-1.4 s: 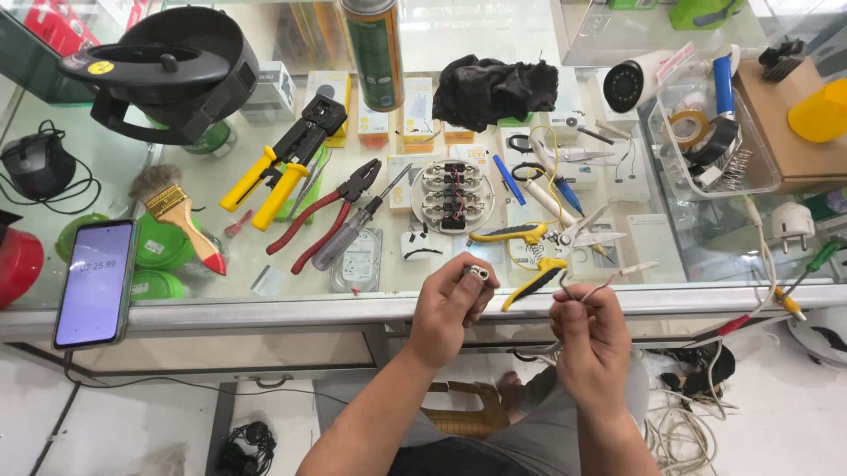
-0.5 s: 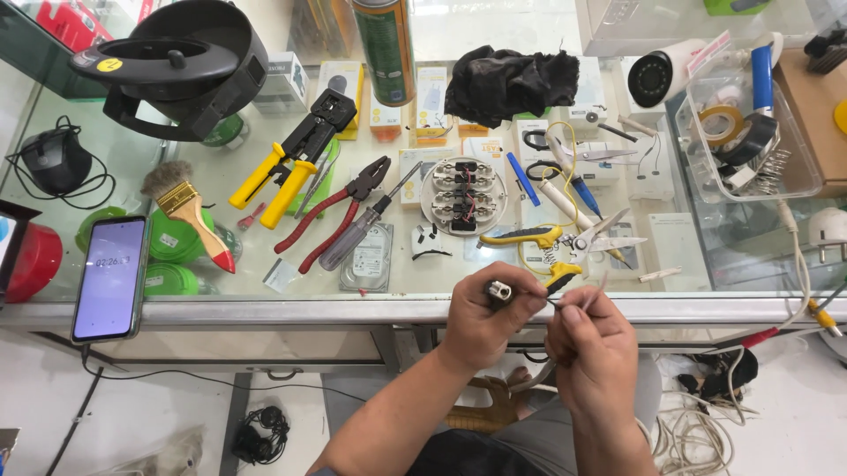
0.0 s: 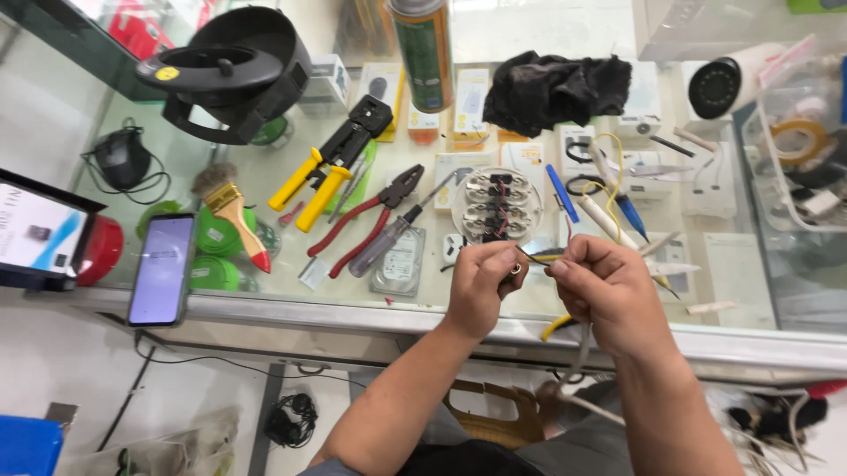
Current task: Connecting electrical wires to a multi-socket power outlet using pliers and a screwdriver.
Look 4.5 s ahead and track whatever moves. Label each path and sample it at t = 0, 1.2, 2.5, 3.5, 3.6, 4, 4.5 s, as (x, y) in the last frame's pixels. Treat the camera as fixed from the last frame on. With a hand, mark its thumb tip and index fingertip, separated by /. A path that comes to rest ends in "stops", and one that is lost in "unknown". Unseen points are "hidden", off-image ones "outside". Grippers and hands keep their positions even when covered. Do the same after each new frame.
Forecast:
green lighter: (511, 272) (500, 272) (503, 271) (494, 270) (501, 270) stops
left hand: (517, 246)/(520, 284) (494, 254)/(513, 272) (497, 256)/(516, 272) (495, 252)/(510, 269) (503, 257)/(513, 276) (503, 242)/(516, 277) (514, 244)/(518, 275)
right hand: (556, 262)/(564, 278) (536, 268)/(555, 285) (536, 265)/(556, 282) (540, 266)/(561, 284) (538, 268)/(559, 284) (540, 267)/(546, 284) (541, 270)/(546, 285)

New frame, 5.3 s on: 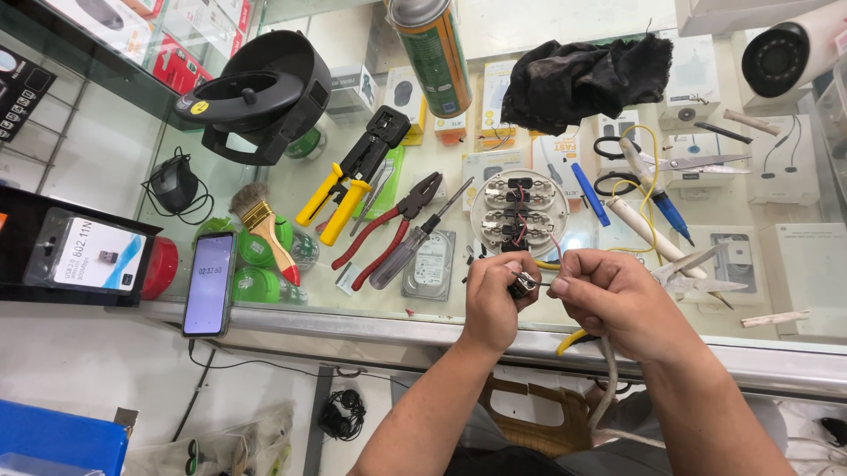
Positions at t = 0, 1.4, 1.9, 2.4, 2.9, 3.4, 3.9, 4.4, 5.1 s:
green lighter: (520, 287) (505, 279) (507, 281) (514, 283) (519, 284) (510, 276) (442, 263) (439, 267) (436, 272)
left hand: (523, 263)/(535, 291) (501, 254)/(524, 280) (506, 256)/(527, 284) (518, 259)/(535, 285) (520, 263)/(538, 287) (505, 251)/(530, 279) (453, 273)/(450, 246) (522, 274)/(522, 276) (285, 443)/(314, 381)

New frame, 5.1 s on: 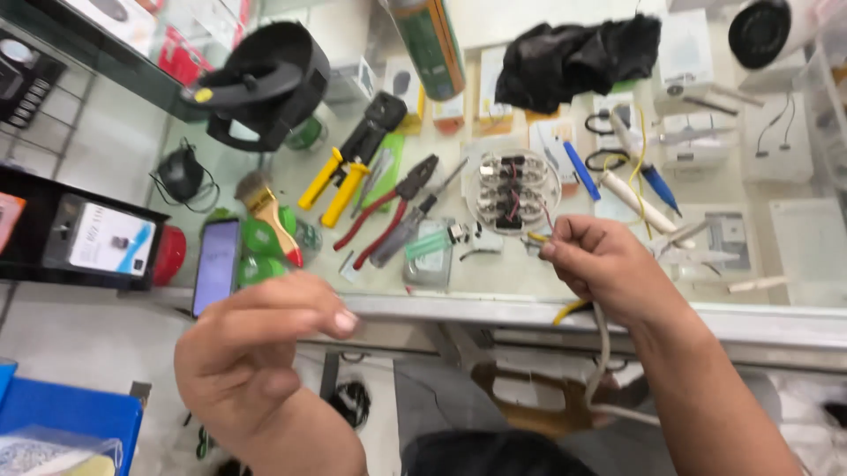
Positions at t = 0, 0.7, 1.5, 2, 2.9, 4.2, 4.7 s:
green lighter: (434, 242) (434, 242) (434, 244) (458, 248) (492, 246) stops
white two-wire power cable: (602, 327) (599, 323) (576, 317) (560, 305) (568, 308) stops
left hand: (286, 370)/(312, 319) (539, 475)/(572, 467) (449, 254)/(449, 228) (461, 246)/(493, 228) (499, 240)/(518, 251) (502, 228)/(515, 261) (497, 226)/(514, 257)
right hand: (543, 246)/(569, 260) (549, 250)/(571, 264) (554, 252)/(545, 253) (540, 250)/(538, 254) (551, 252)/(547, 256) (542, 256)/(540, 262) (542, 255)/(540, 263)

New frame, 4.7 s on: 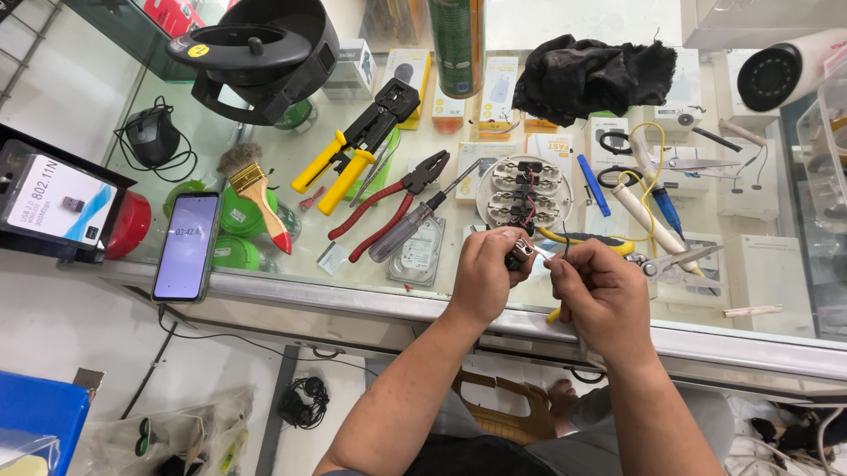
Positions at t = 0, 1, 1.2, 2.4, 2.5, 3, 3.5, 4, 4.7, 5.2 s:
green lighter: (516, 257) (507, 250) (506, 251) (519, 258) (519, 259) (520, 258) (515, 257) (456, 262) (435, 265) (439, 242)
left hand: (518, 231)/(532, 265) (507, 223)/(523, 258) (506, 224)/(524, 258) (520, 233)/(531, 267) (520, 233)/(533, 264) (520, 234)/(534, 264) (515, 229)/(530, 263) (442, 244)/(462, 229) (447, 279)/(449, 254) (486, 314)/(486, 312)

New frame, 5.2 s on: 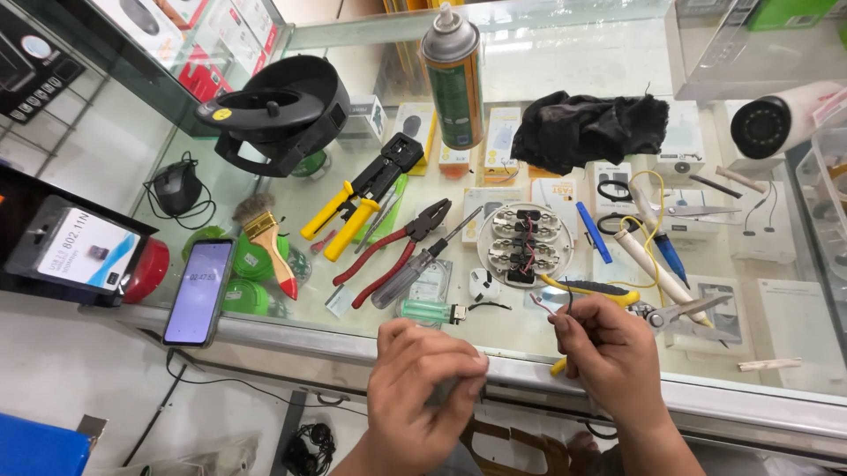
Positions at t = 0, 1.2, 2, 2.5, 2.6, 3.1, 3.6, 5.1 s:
white two-wire power cable: (576, 370) (572, 351) (557, 325) (556, 334) (559, 333) (555, 327) (558, 333) outside
left hand: (478, 371)/(479, 368) (399, 209)/(381, 196) (527, 288)/(525, 295) (461, 262)/(472, 260) (492, 282)/(508, 256) (523, 288)/(527, 297) (520, 301)/(531, 267) (541, 475)/(574, 447)
right hand: (561, 318)/(565, 332) (555, 320)/(565, 338) (551, 323)/(564, 340) (550, 324)/(560, 339) (551, 323)/(560, 339) (550, 320)/(560, 338) (555, 322)/(561, 338) (611, 431)/(587, 409)

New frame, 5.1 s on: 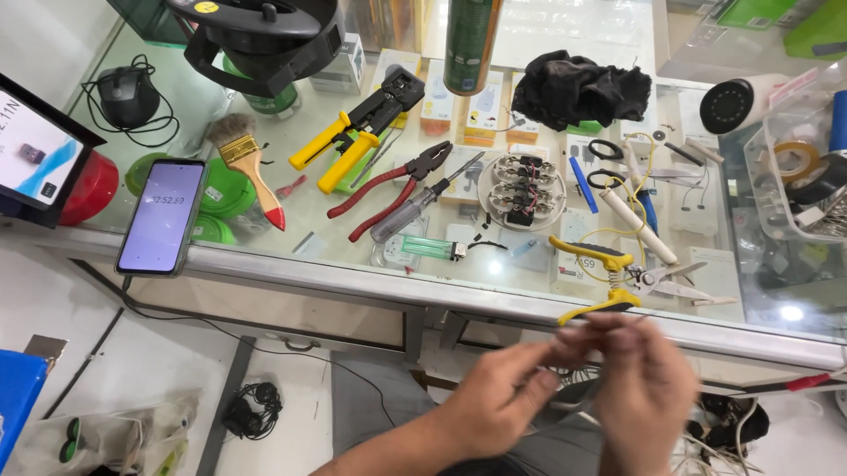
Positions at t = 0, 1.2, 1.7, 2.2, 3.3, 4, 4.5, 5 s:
green lighter: (433, 249) (433, 249) (433, 249) (433, 249) (550, 190) (559, 198) stops
white two-wire power cable: (562, 397) (419, 376) (392, 308) (497, 404) (442, 387) (474, 352) (500, 358) (470, 346)
round white multi-socket outlet: (521, 189) (519, 197) (466, 313) (421, 357) (454, 300) (465, 275) (494, 258) (494, 236)
yellow-handled shears: (618, 279) (618, 279) (618, 279) (624, 255) (676, 196) stops
left hand: (557, 375)/(578, 355) (393, 310)/(398, 295) (407, 313)/(417, 279) (377, 340)/(392, 326) (420, 297)/(418, 266) (451, 267)/(436, 243) (481, 281)/(461, 218) (453, 233)/(433, 199)
right hand: (619, 334)/(592, 322) (525, 239)/(526, 151) (476, 355)/(477, 262) (550, 310)/(539, 257) (545, 248)/(540, 189) outside (753, 230)/(779, 206) (506, 292)/(512, 190)

